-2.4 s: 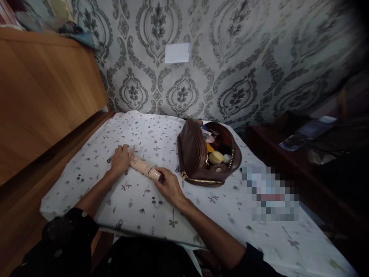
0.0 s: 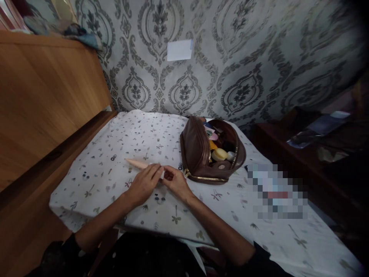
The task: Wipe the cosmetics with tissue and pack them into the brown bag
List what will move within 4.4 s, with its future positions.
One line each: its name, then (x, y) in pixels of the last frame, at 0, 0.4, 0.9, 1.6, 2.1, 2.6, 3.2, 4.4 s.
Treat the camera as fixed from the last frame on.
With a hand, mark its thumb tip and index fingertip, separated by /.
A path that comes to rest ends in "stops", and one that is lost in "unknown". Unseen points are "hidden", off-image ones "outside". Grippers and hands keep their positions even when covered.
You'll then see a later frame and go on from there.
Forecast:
peach cosmetic tube: (142, 165) (152, 167) (151, 166) (153, 165) (152, 165) (154, 164) (153, 165) (149, 167)
white tissue: (162, 175) (145, 164) (138, 158) (147, 162) (138, 156) (156, 167) (138, 160) (151, 171)
left hand: (154, 176)/(163, 168) (138, 165)/(147, 158) (132, 158)/(139, 152) (140, 164)/(149, 155) (133, 160)/(140, 149) (149, 167)/(156, 162) (133, 163)/(141, 153) (141, 175)/(151, 164)

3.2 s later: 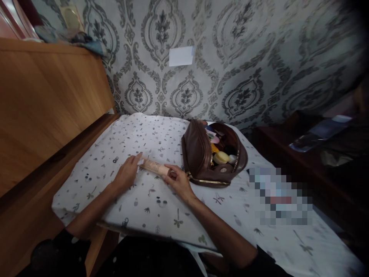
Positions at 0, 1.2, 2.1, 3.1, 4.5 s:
white tissue: (140, 162) (153, 173) (134, 169) (140, 163) (143, 163)
left hand: (135, 165)/(143, 156) (143, 177)/(153, 166) (132, 165)/(137, 160) (139, 160)/(143, 158) (143, 160)/(146, 161)
right hand: (162, 176)/(163, 166) (160, 175)/(160, 173) (162, 173)/(162, 167) (163, 171)/(163, 170) (163, 173)/(163, 171)

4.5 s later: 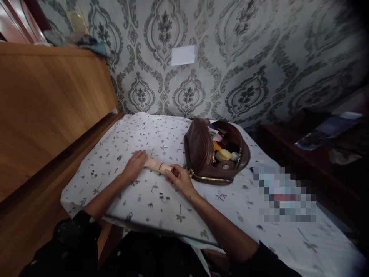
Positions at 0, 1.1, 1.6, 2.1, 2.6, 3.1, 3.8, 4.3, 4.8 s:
peach cosmetic tube: (155, 165) (156, 164) (153, 166) (152, 159) (148, 151) (164, 160) (167, 160) (162, 162) (190, 166)
white tissue: (146, 161) (139, 156) (135, 157) (138, 156) (150, 169) (147, 171) (142, 179) (137, 175) (164, 184)
left hand: (146, 158)/(149, 159) (139, 146)/(141, 152) (137, 144)/(137, 150) (129, 143)/(137, 147) (161, 163)/(156, 164) (154, 165)/(153, 170) (145, 157)/(149, 169) (140, 155)/(143, 169) (177, 166)/(173, 178)
right hand: (165, 170)/(165, 169) (169, 165)/(170, 173) (169, 166)/(168, 173) (167, 167)/(165, 170) (160, 172)/(159, 166) (159, 162)/(158, 165) (165, 162)/(163, 163) (165, 165)/(161, 164) (184, 177)/(181, 171)

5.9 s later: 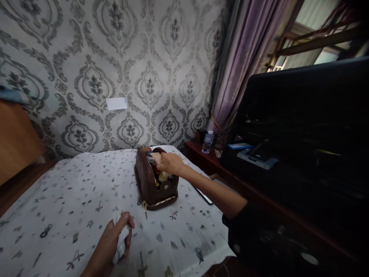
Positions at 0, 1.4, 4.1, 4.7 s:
white tissue: (121, 241) (122, 233) hidden hidden
left hand: (134, 211)/(132, 226) (135, 209)/(133, 224) (145, 141)/(146, 141) (150, 143)/(147, 140)
right hand: (158, 168)/(161, 162) (155, 162)/(160, 167) (154, 156)/(155, 149) (154, 156)/(154, 148)

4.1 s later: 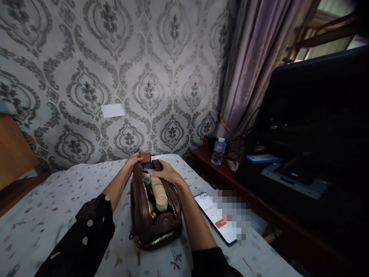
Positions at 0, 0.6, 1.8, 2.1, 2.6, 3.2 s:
left hand: (143, 152)/(144, 152) (147, 155)/(144, 151) (150, 170)/(160, 164) (148, 175)/(160, 171) (147, 192)/(159, 182) (156, 203)/(159, 182)
right hand: (149, 173)/(152, 162) (150, 172)/(151, 161) (155, 182)/(155, 169) (160, 198)/(162, 176) (171, 217)/(164, 188) (172, 223)/(168, 188)

